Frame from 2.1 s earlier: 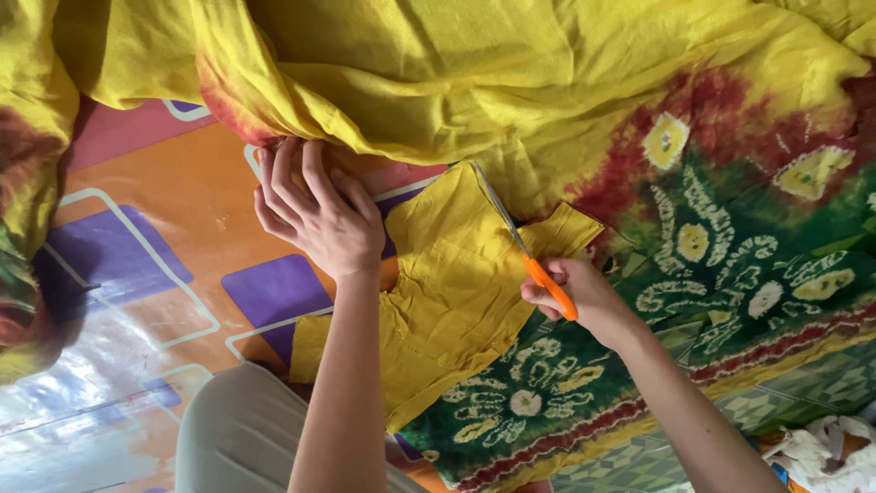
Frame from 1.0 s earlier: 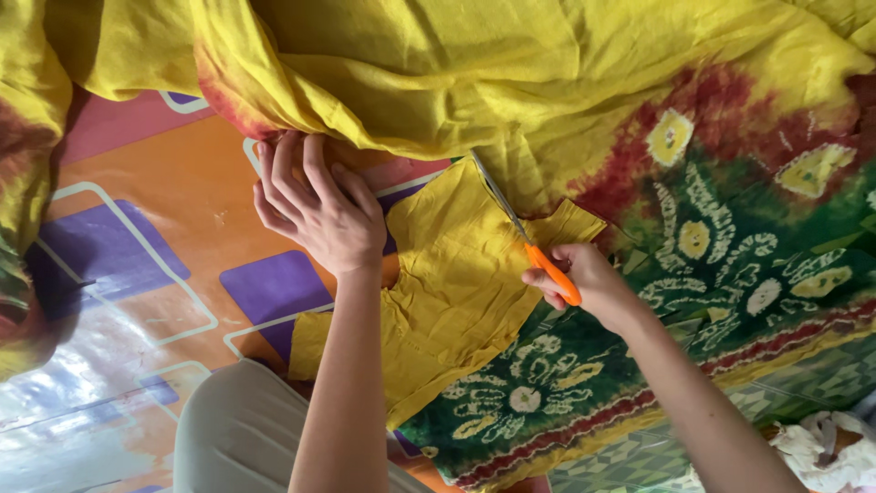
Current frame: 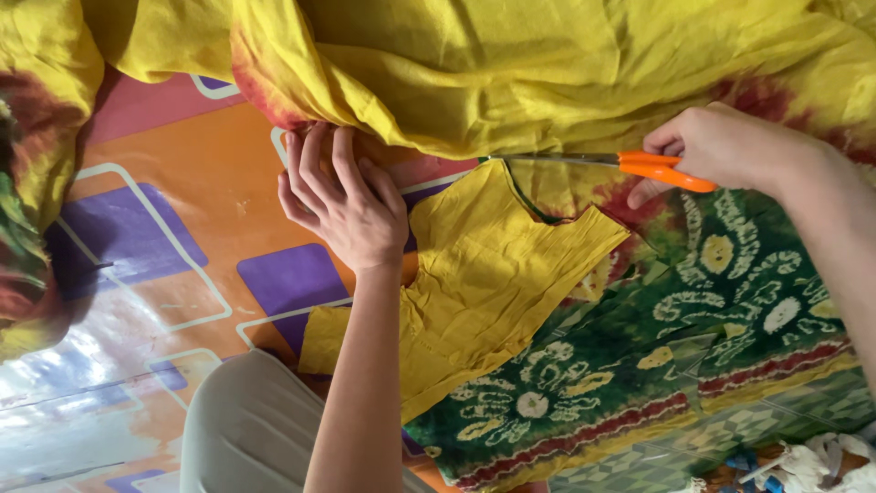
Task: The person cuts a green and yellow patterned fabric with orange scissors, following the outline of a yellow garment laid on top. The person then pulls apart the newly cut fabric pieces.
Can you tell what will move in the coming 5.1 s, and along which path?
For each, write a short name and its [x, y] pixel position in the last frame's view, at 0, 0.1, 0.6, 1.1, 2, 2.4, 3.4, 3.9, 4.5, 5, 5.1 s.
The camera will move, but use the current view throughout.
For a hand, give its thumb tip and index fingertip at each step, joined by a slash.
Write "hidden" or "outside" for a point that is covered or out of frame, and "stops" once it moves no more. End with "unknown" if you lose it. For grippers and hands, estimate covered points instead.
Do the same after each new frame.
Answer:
orange-handled scissors: [619, 160] [621, 161] [619, 152] [685, 72] [586, 492] [570, 475] [570, 481] outside stops
yellow garment bodice piece: [465, 285] [465, 285] [465, 285] [465, 285] [465, 285] [440, 327] [464, 246] [259, 182] [159, 253] stops
cut-out green floral fabric piece: [534, 394] [534, 394] [534, 394] [534, 394] [534, 394] [534, 394] [534, 394] [534, 394] [515, 395] [477, 402] [472, 404]
large yellow and green patterned fabric: [534, 75] [534, 75] [534, 75] [614, 69] outside stops
left hand: [362, 160]/[339, 127] [361, 160]/[339, 127] [362, 159]/[340, 126] [362, 161]/[344, 123] [361, 301]/[367, 286] [429, 402]/[443, 392] [371, 251]/[379, 239] [70, 178]/[70, 157] [457, 415]/[477, 382] [407, 428]/[445, 381] [398, 426]/[437, 378]
right hand: [654, 183]/[649, 172] [653, 183]/[648, 171] [648, 183]/[654, 156] [667, 111]/[713, 107] [569, 487]/[568, 488] [550, 475]/[566, 480] [545, 478]/[559, 483] [535, 488]/[546, 485] [537, 417]/[568, 412] [481, 436]/[523, 423] [486, 436]/[520, 423]

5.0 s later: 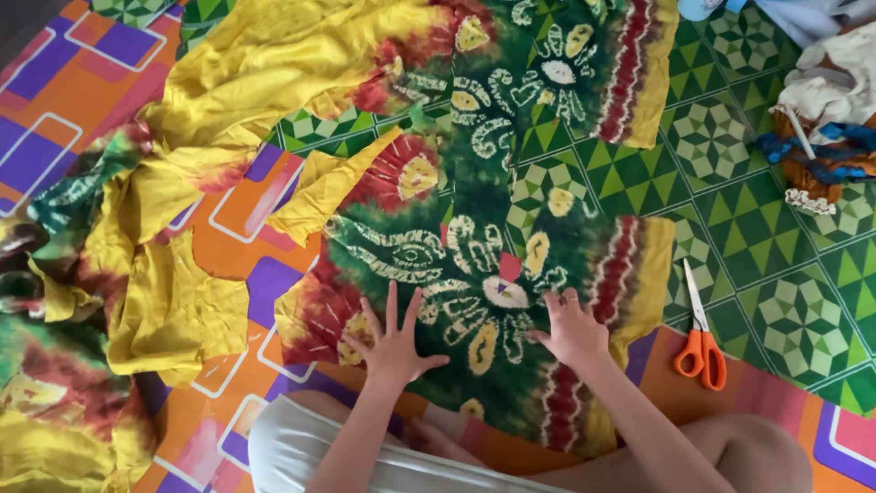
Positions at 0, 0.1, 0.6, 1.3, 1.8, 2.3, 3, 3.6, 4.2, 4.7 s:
smaller yellow garment piece: [326, 189] [326, 189] [326, 189] [326, 189] [326, 189] [307, 171] [178, 255] stops
green patterned fabric offcut strip: [482, 123] [482, 123] [482, 123] [482, 123] [474, 116] [480, 122] [480, 122] [495, 139] [518, 161] [537, 171]
left hand: [447, 365]/[418, 289] [440, 371]/[413, 294] [455, 349]/[418, 274] [456, 337]/[418, 268] [372, 244]/[357, 226] [273, 185]/[276, 178] [368, 287]/[365, 274] [461, 297]/[436, 274] [453, 289]/[448, 287] [482, 297]/[480, 290]
right hand: [528, 334]/[546, 293] [525, 325]/[543, 294] [452, 187]/[450, 181] [514, 84]/[513, 84] [482, 95]/[481, 90] [519, 172]/[522, 165] [499, 183]/[481, 181] [522, 189]/[505, 187] [547, 208]/[528, 201] [579, 217]/[566, 216]

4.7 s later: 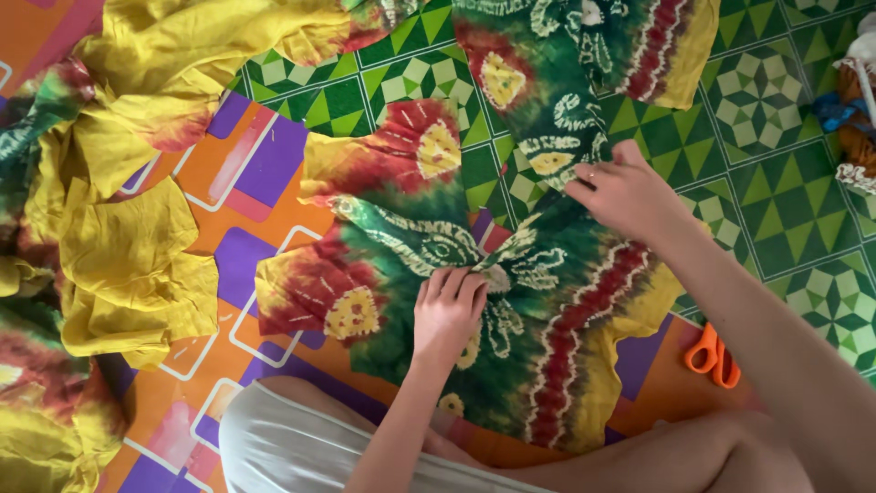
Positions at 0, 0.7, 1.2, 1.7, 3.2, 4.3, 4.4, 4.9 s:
green patterned fabric offcut strip: [550, 137] [553, 143] [549, 139] [545, 136] [544, 145] [543, 145] [548, 151] [632, 179]
left hand: [478, 286]/[476, 279] [489, 307]/[480, 277] [475, 317]/[461, 285] [478, 310]/[463, 285] [469, 310]/[456, 272] [523, 310]/[505, 261] stops
right hand: [596, 196]/[581, 194] [623, 199]/[612, 192] [595, 166]/[581, 144] [567, 151]/[564, 133] [522, 182]/[521, 176] [571, 127]/[563, 123] [579, 129]/[569, 125] [743, 180]/[742, 168]

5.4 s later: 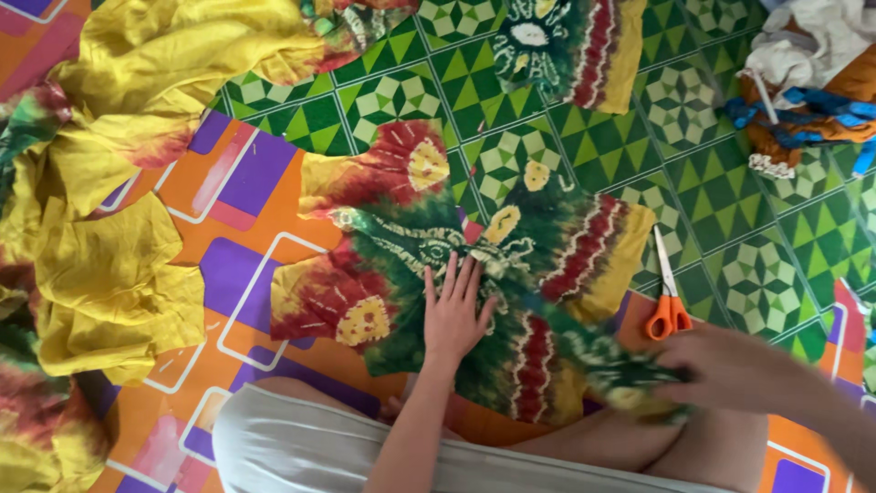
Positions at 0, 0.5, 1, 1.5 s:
green patterned fabric offcut strip: [616, 370] [593, 347] stops
left hand: [493, 296]/[474, 263] [457, 280]/[449, 253] [453, 293]/[456, 285] [442, 251]/[456, 234]
right hand: [659, 393]/[686, 380] [545, 199]/[544, 188] [549, 187]/[558, 180] [588, 175]/[602, 164]

